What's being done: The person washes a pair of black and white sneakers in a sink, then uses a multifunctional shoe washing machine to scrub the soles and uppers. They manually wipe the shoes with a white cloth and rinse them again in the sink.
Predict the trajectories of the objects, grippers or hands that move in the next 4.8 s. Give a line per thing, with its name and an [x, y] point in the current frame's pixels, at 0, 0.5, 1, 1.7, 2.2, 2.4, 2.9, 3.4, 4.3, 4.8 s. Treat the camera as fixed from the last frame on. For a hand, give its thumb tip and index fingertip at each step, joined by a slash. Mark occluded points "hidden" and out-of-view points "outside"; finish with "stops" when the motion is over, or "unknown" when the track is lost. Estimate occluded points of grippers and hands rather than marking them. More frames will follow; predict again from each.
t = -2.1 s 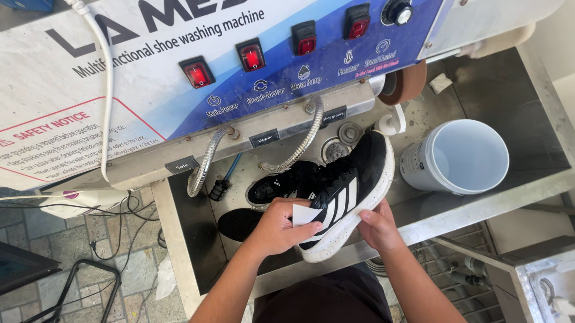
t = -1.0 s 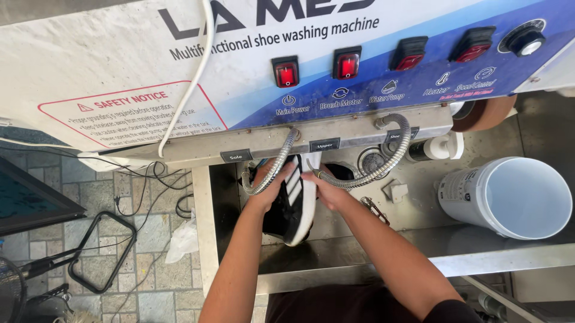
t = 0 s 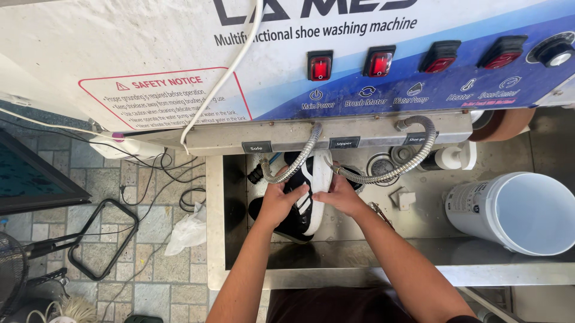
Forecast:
black sneaker with white stripes and sole: [305, 193] [319, 194] [305, 192] [277, 260] [245, 271] [236, 270] [215, 241] [219, 231] [215, 230] [215, 227]
small white cleaning sponge: [402, 198] [402, 198] [402, 198] [408, 214] [392, 212] [346, 222] [212, 232] [210, 234] [194, 258] [182, 287]
left hand: [306, 188]/[301, 171] [309, 191]/[313, 189] [310, 211]/[307, 205] [280, 295]/[271, 300] [256, 300]/[247, 319] [244, 292]/[232, 318] [218, 263]/[204, 283] [220, 248]/[206, 265] [215, 242]/[205, 259] [212, 240]/[204, 258]
right hand: [314, 197]/[312, 175] [336, 192]/[345, 167] [336, 189]/[327, 183] [405, 215]/[414, 195] [392, 213]/[391, 197] [350, 217]/[348, 204] [233, 213]/[232, 194] [235, 218]/[236, 202] [226, 243]/[222, 236] [219, 271]/[216, 264]

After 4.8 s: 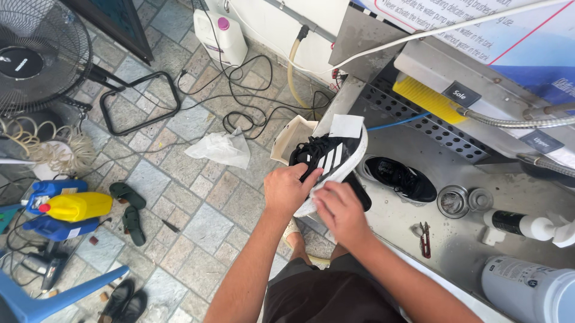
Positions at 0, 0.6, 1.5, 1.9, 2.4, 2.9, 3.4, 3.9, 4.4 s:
black sneaker with white stripes and sole: [331, 161] [332, 161] [318, 153] stops
small white cleaning sponge: [317, 191] [315, 191] [311, 191] [308, 190] [328, 165] [315, 184] [332, 160] [327, 179] [340, 162]
left hand: [322, 170]/[301, 182] [324, 169]/[303, 181] [310, 167]/[292, 183] stops
right hand: [317, 201]/[320, 193] [331, 189]/[332, 182] [310, 204]/[311, 194] [313, 196]/[314, 187] [326, 176]/[327, 168] [318, 193]/[318, 185] [334, 170]/[335, 163] [328, 189]/[329, 181] [340, 173]/[338, 166]

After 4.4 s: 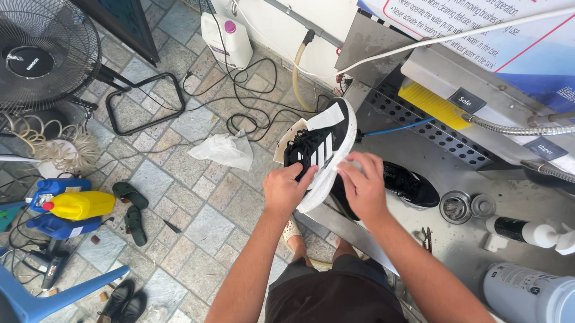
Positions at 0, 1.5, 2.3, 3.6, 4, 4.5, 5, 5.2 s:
black sneaker with white stripes and sole: [322, 153] [322, 144] [320, 170] [314, 169] stops
small white cleaning sponge: [342, 163] [339, 171] [356, 149] [348, 127] [344, 122] [344, 135] [339, 163] [333, 173]
left hand: [316, 169]/[298, 181] [328, 180]/[290, 156] [322, 200]/[291, 156] [322, 200]/[303, 162] stops
right hand: [342, 174]/[340, 166] [334, 181]/[332, 173] [357, 158]/[357, 153] [352, 134]/[352, 128] [347, 123]/[347, 119] [352, 140]/[352, 136] [342, 171]/[343, 166] [334, 185]/[335, 179]

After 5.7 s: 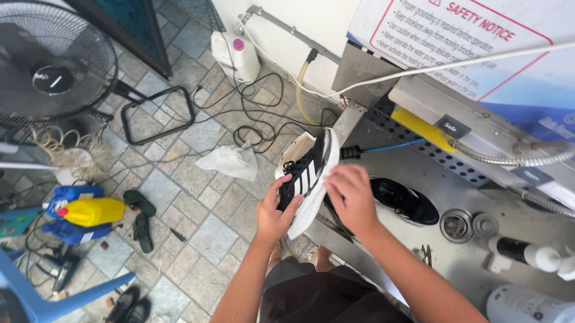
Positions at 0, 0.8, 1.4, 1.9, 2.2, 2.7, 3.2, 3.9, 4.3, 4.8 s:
black sneaker with white stripes and sole: [308, 179] [321, 171] [312, 171] [309, 167] [305, 163] [305, 164] [305, 166] [307, 167] [306, 168] [301, 166]
small white cleaning sponge: [327, 175] [333, 200] [338, 197] [332, 184] [324, 209] [327, 206] [327, 203] [330, 186] [331, 175] [327, 174]
left hand: [301, 197]/[287, 175] [312, 191]/[299, 170] [316, 193]/[309, 200] [319, 190]/[308, 199] [314, 187]/[306, 198] [315, 186]/[310, 195] [317, 188]/[308, 197] [319, 192]/[309, 204] [320, 193]/[307, 205] [317, 189]/[307, 201]
right hand: [326, 186]/[326, 180] [321, 206]/[326, 197] [327, 194]/[339, 186] [330, 183]/[335, 178] [320, 206]/[324, 200] [323, 203]/[324, 197] [325, 199]/[326, 193] [331, 182]/[331, 178] [329, 177]/[331, 174] [326, 174]/[329, 170]

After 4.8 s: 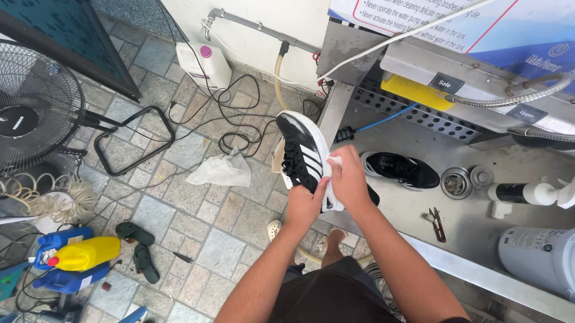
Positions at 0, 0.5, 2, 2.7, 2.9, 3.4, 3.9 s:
black sneaker with white stripes and sole: [306, 160] [307, 162] [321, 161] [311, 188] [308, 186] [312, 185] [297, 169]
small white cleaning sponge: [334, 162] [339, 172] [355, 210] [354, 165] [343, 175] [350, 160] [344, 154]
left hand: [327, 179]/[319, 194] [330, 180]/[322, 191] [336, 165]/[335, 179] [343, 149]/[324, 162] [337, 143]/[321, 157] [341, 146]/[324, 155] [280, 215]/[266, 176]
right hand: [334, 163]/[335, 159] [338, 176]/[338, 167] [358, 211]/[359, 203] [350, 166]/[359, 157] [338, 178]/[344, 170] [345, 159]/[352, 147] [341, 165]/[341, 149]

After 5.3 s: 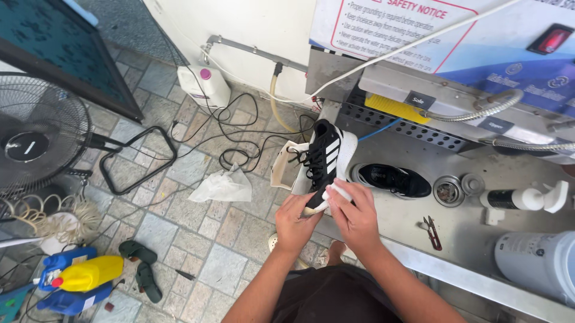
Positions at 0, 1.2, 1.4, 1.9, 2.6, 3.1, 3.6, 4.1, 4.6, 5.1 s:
black sneaker with white stripes and sole: [328, 161] [326, 161] [333, 161] [339, 161] [335, 176] [330, 182] [306, 184] [306, 185] [306, 180] [302, 180]
small white cleaning sponge: [339, 192] [336, 201] [349, 195] [355, 204] [356, 189] [347, 188] [308, 210] [325, 188] [331, 169] [317, 183]
left hand: [320, 211]/[315, 196] [319, 211]/[314, 197] [326, 211]/[322, 198] [333, 212]/[332, 199] [320, 227]/[319, 211] [313, 227]/[309, 212] [300, 234]/[282, 188] [294, 226]/[284, 187] [299, 225]/[285, 187] [294, 224]/[280, 186]
right hand: [328, 204]/[326, 192] [325, 205]/[331, 193] [339, 197]/[350, 181] [349, 201]/[355, 194] [351, 186]/[352, 182] [339, 187]/[341, 181] [302, 209]/[305, 200] [317, 189]/[322, 184] [324, 169]/[332, 164] [310, 182]/[318, 176]

